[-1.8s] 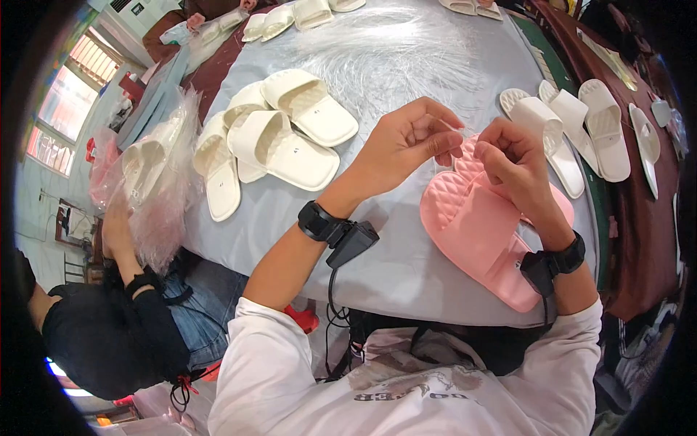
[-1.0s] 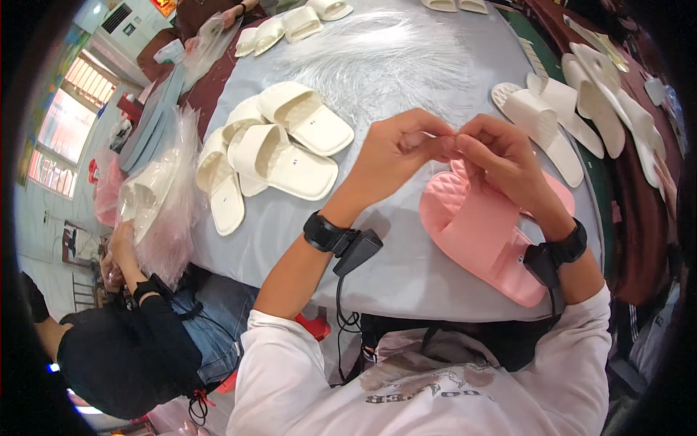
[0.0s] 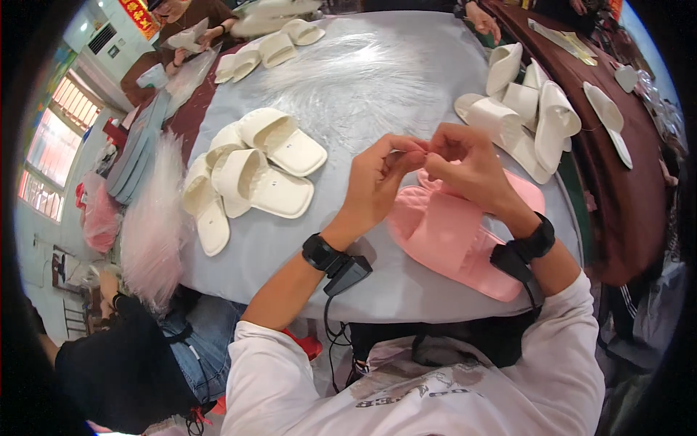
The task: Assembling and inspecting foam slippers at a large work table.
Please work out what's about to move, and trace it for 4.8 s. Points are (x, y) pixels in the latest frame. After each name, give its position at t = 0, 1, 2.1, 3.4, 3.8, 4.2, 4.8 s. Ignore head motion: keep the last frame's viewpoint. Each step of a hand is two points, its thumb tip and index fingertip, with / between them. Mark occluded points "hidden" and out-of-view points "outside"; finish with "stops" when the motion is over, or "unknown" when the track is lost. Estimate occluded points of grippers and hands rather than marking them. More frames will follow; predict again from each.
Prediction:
pink foam slipper: (451, 240) (287, 164) (261, 194) stops
pink foam slipper: (521, 194) (363, 82) (273, 130) stops
white foam slipper: (606, 118) (606, 118) (607, 115) (453, 194) (456, 201) (460, 197) (464, 195)
white foam slipper: (555, 123) (555, 123) (552, 131) (467, 263) stops
left hand: (416, 158)/(419, 150) (372, 133)/(380, 132) (375, 135)/(387, 139) (406, 163)/(402, 153) (405, 161)/(397, 154) (422, 170)/(421, 154) (424, 146)/(425, 115)
right hand: (427, 159)/(437, 164) (267, 122)/(266, 92) (566, 126)/(591, 114) (490, 242)/(477, 219) (518, 223)/(498, 214) (455, 154)/(457, 151) (485, 137)/(491, 139)

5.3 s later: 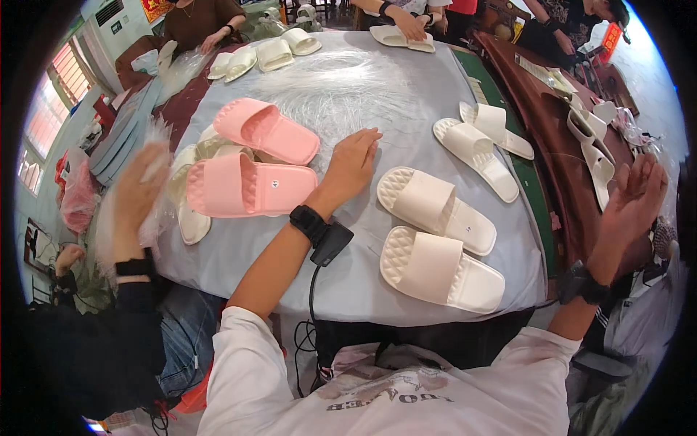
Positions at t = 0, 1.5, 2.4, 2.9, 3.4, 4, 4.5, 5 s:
white foam slipper: (436, 208) (421, 203) (447, 207) stops
white foam slipper: (441, 269) (441, 269) (441, 269) (441, 269) (446, 271) (468, 259) (447, 254) (447, 254)
thin clear plastic tie: (378, 135) (399, 171) (493, 230) (402, 186) (477, 264) (446, 246) (448, 230) (435, 230)
left hand: (375, 144)/(380, 136) (396, 190)/(398, 184) (379, 165)/(376, 169) (391, 175)/(388, 179) (402, 265)/(405, 255) (440, 257)/(443, 249) (436, 233)/(437, 228) (423, 239)/(428, 231)
right hand: (650, 165)/(644, 174) (430, 205)/(434, 167) (519, 229)/(508, 218) (551, 205)/(530, 190) (495, 286)/(496, 278) (475, 265)/(471, 247) (486, 261)/(485, 252) (444, 194)/(427, 167)

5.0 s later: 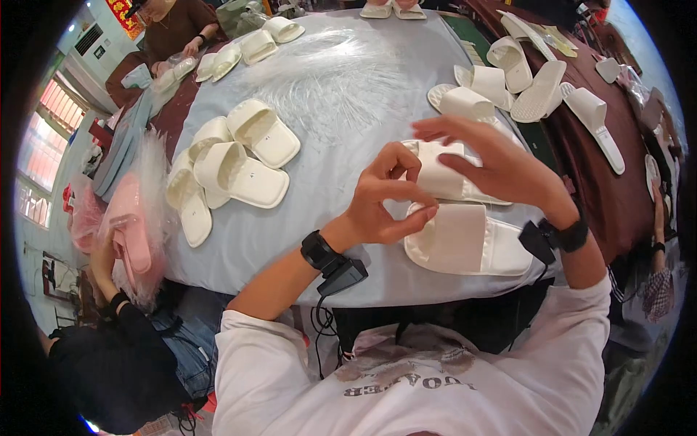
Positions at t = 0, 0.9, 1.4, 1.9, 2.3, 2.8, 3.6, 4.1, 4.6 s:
thin clear plastic tie: (438, 204) (412, 145) (402, 154) (403, 150) (414, 146) (412, 144) (414, 144) (409, 147) (406, 152)
left hand: (426, 215)/(431, 206) (405, 164)/(405, 156) (391, 158)/(392, 151) (390, 151)/(393, 143) (397, 153)/(403, 146) (396, 152)/(401, 142) (401, 155)/(405, 142) (400, 159)/(401, 147) (397, 161)/(400, 150)
right hand: (445, 164)/(421, 136) (426, 133)/(408, 134) (410, 155)/(395, 148) (414, 146)/(411, 146) (423, 144)/(422, 147) (423, 143)/(423, 144) (421, 145)/(421, 144) (418, 150)/(418, 148) (412, 155)/(409, 156)

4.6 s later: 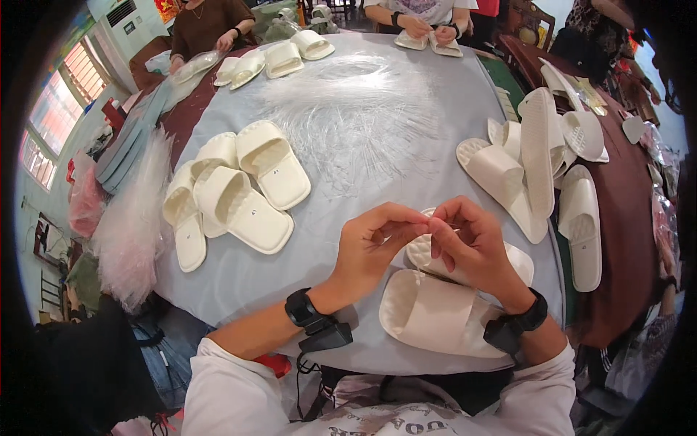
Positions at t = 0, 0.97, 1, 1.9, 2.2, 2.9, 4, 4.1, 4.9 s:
white foam slipper: (468, 259) (468, 259) (468, 259) (477, 258) (431, 133) (280, 110) (258, 146) stops
white foam slipper: (443, 315) (443, 315) (443, 315) (454, 318) (432, 242) (277, 151) (240, 192) stops
white foam slipper: (540, 153) (540, 153) (540, 153) (540, 153) (540, 153) (545, 139) (430, 274) (434, 274) (434, 282)
white foam slipper: hidden hidden hidden hidden hidden hidden (504, 244) (501, 237) (510, 299)
left hand: (417, 229)/(422, 217) (416, 226)/(422, 220) (416, 223)/(420, 217) (410, 333)/(441, 304) (373, 303)/(384, 238) (219, 165)/(233, 134) (433, 233)/(419, 213) (428, 238)/(422, 202) (437, 270)/(415, 226)
right hand: (435, 227)/(431, 225) (432, 229)/(435, 228) (431, 227)/(433, 227) (553, 302)/(557, 285) (575, 297)/(579, 282) (542, 169)/(558, 147) (507, 255)/(513, 221) (523, 230)/(539, 196) (534, 279)/(535, 243)

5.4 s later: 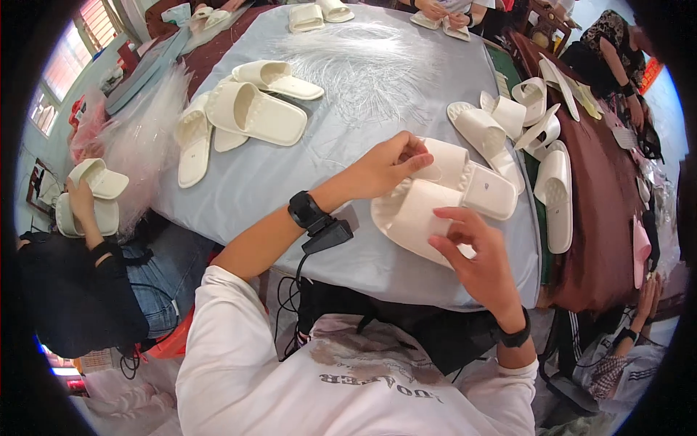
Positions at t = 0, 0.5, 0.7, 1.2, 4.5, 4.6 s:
white foam slipper: (460, 178) (462, 181) (466, 186) (449, 193) (269, 59) (269, 59)
white foam slipper: (430, 223) (429, 230) (432, 234) (414, 236) (248, 99) (248, 99)
white foam slipper: (486, 141) (486, 141) (486, 141) (486, 141) (465, 181) (464, 183)
left hand: (431, 158)/(419, 153) (433, 199)/(420, 155) (443, 208)/(447, 174) (418, 200)/(423, 194) (371, 142)/(368, 132) (367, 149)/(363, 139)
right hand: (437, 240)/(442, 211) (477, 228)/(477, 211) (507, 216)/(508, 205) (505, 207)/(506, 199) (451, 216)/(459, 173) (446, 221)/(455, 177)

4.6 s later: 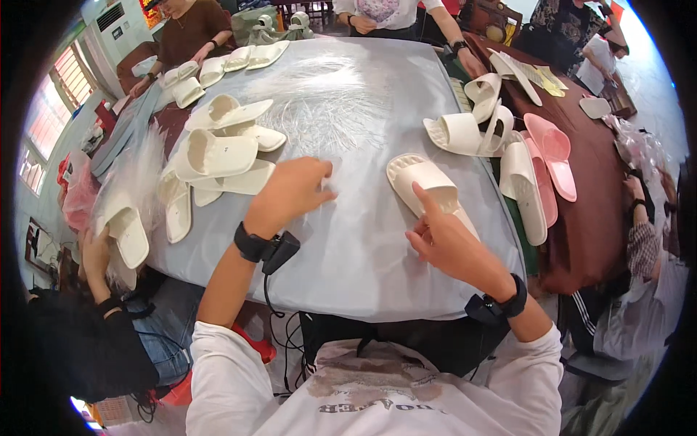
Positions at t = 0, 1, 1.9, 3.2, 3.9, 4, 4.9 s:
white foam slipper: (431, 195) (437, 204) (437, 204) (437, 204) (437, 204) (437, 204) (403, 231)
white foam slipper: (460, 133) (460, 133) (460, 133) (453, 130) (446, 139) (460, 144) (516, 194)
left hand: (333, 182)/(327, 173) (385, 259)/(381, 235) (352, 239)/(342, 233) (450, 122)/(423, 109) (428, 115)/(408, 104) (433, 120)/(415, 109) (392, 211)/(403, 168)
right hand: (418, 235)/(419, 192) (399, 246)/(394, 223) (402, 268)/(398, 257) (536, 239)/(535, 237) (477, 143)/(493, 159) (484, 155)/(504, 166) (549, 202)/(545, 219)

